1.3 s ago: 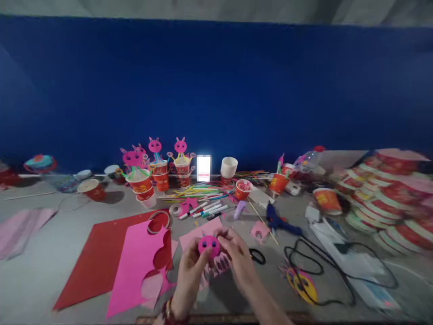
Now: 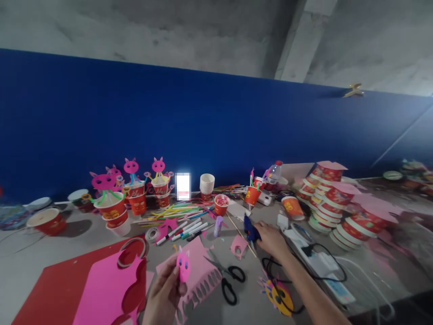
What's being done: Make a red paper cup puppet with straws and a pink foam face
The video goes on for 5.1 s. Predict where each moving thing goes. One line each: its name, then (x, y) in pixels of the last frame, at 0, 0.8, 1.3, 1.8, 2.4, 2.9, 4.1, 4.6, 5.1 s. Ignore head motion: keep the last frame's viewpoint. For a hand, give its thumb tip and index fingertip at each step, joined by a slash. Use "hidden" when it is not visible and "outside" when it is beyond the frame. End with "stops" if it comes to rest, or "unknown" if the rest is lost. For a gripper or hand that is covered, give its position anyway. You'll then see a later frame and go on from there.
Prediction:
pink foam face: (184, 266) (175, 266) (173, 274) (174, 274) (173, 274) (175, 274) (172, 271) (185, 269) (186, 264)
blue hot glue gun: (252, 232) (210, 273) (193, 281) (198, 278) (205, 278) (199, 283) (230, 267) (250, 235) (250, 229)
left hand: (179, 269)/(178, 260) (186, 268)/(178, 271) (183, 268)/(178, 277) (184, 268)/(183, 266) (182, 269)/(183, 267) (183, 272)/(190, 256) (178, 271)/(182, 255) (176, 267)/(174, 250) (176, 266)/(176, 248)
right hand: (261, 239)/(253, 230) (223, 276)/(224, 276) (209, 282)/(218, 285) (210, 278)/(220, 284) (213, 281)/(222, 286) (205, 287)/(216, 288) (222, 269)/(222, 265) (259, 246)/(253, 234) (257, 235)/(250, 218)

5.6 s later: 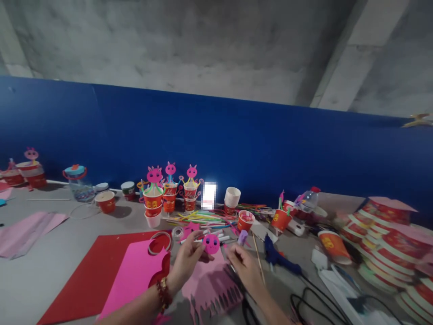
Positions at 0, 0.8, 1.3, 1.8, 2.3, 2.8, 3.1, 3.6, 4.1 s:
pink foam face: (211, 244) (218, 242) (216, 247) (213, 252) (201, 233) (182, 222) hidden hidden hidden
left hand: (207, 242)/(205, 233) (181, 226)/(180, 242) (215, 266)/(210, 275) (209, 252)/(203, 262) (195, 234)/(192, 243) (178, 222)/(176, 227) (176, 229)/(179, 231) (167, 236)/(174, 235) (183, 227)/(181, 229)
right hand: (226, 248)/(230, 261) (224, 247)/(226, 252) (222, 249)/(224, 255) (218, 254)/(221, 261) (228, 244)/(226, 253) (218, 253)/(221, 266) (215, 255)/(220, 269) stops

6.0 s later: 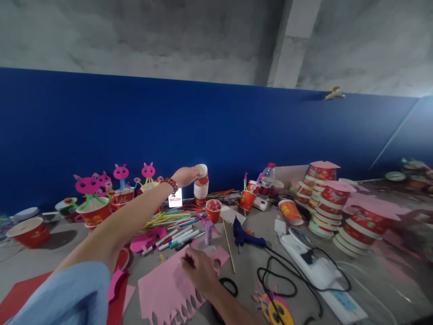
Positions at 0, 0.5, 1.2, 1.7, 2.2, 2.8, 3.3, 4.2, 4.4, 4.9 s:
red patterned paper cup: (202, 175) (200, 178) (197, 167) (171, 277) (172, 275) (170, 280) (170, 281) (168, 280) (168, 276) (171, 278)
black-handled scissors: (225, 287) (225, 287) (225, 287) (225, 287) (225, 287) (225, 287) (225, 287) (225, 287) (225, 287) (216, 283)
left hand: (200, 180)/(201, 173) (197, 178)/(197, 179) (196, 167)/(193, 167) (169, 261)/(165, 260) (176, 285)/(182, 263) (173, 286)/(181, 268) (169, 292)/(180, 269) (167, 283)/(177, 269) (168, 275)/(174, 271) (174, 275)/(178, 272)
right hand: (184, 262)/(185, 269) (184, 263)/(185, 268) (182, 254)/(184, 259) (177, 272)/(178, 241) (173, 274)/(178, 245) (175, 274)/(177, 249) (176, 275)/(178, 250) (193, 241)/(188, 239) (211, 247)/(209, 249) (228, 292)/(222, 281)

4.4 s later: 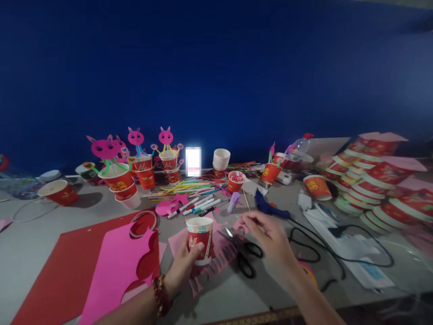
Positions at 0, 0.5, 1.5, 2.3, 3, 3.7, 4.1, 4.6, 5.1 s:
red patterned paper cup: (200, 240) (202, 242) (208, 247) (217, 246) (200, 238) (209, 247) (208, 249) (212, 251) (212, 255)
black-handled scissors: (242, 250) (244, 248) (255, 248) stops
left hand: (203, 241)/(204, 235) (207, 241)/(206, 236) (213, 258)/(206, 226) (210, 256)/(211, 229) (191, 224)/(210, 232) (203, 230)/(216, 238) (203, 232)/(220, 243) (209, 247)/(219, 242) (206, 235)/(224, 253)
right hand: (245, 219)/(240, 220) (254, 255)/(248, 245) (221, 263)/(225, 232) (222, 259)/(225, 227) (248, 234)/(243, 232) (218, 239)/(216, 239) (226, 238)/(221, 236) (223, 246)/(222, 243) (223, 245)/(222, 249)

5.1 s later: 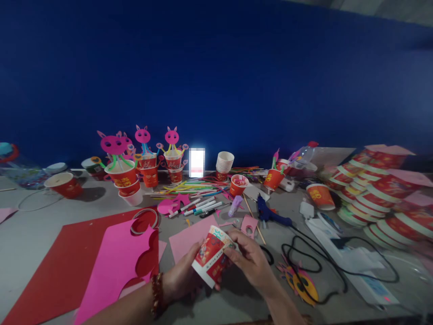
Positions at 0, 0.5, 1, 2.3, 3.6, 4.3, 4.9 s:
red patterned paper cup: (212, 256) (215, 263) (196, 239) (213, 284) (203, 247) (200, 239) (198, 234)
black-handled scissors: (265, 254) (265, 254) (255, 247) (248, 259) hidden (225, 259) (227, 263)
left hand: (207, 236)/(225, 256) (216, 261)/(221, 242) (197, 229)/(193, 213) (210, 277)/(229, 253) (204, 242)/(202, 227) (201, 236)/(203, 230) (201, 235)/(202, 238)
right hand: (224, 247)/(223, 251) (218, 242)/(225, 259) (254, 240)/(249, 239) (251, 255)/(246, 252) unknown

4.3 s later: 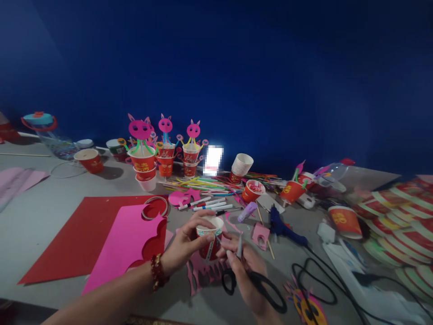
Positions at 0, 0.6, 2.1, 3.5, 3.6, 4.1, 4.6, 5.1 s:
red patterned paper cup: (210, 238) (209, 233) (215, 254) (211, 235) (226, 226) (220, 222) (218, 222) (211, 220)
black-handled scissors: (244, 269) (244, 273) outside (258, 297) (253, 299) (247, 292) (247, 303) (243, 287)
left hand: (212, 236)/(214, 231) (212, 235)/(212, 239) (216, 245)/(221, 248) (211, 246)/(220, 249) (211, 246)/(219, 247) (209, 247)/(215, 253) (208, 241)/(208, 241) (209, 246)/(206, 241)
right hand: (228, 249)/(219, 249) (228, 253)/(219, 248) (234, 277)/(218, 280) (237, 259)/(232, 253) (230, 263)/(228, 254) (227, 261)/(222, 258) (222, 265)/(212, 271) (224, 254)/(212, 264)

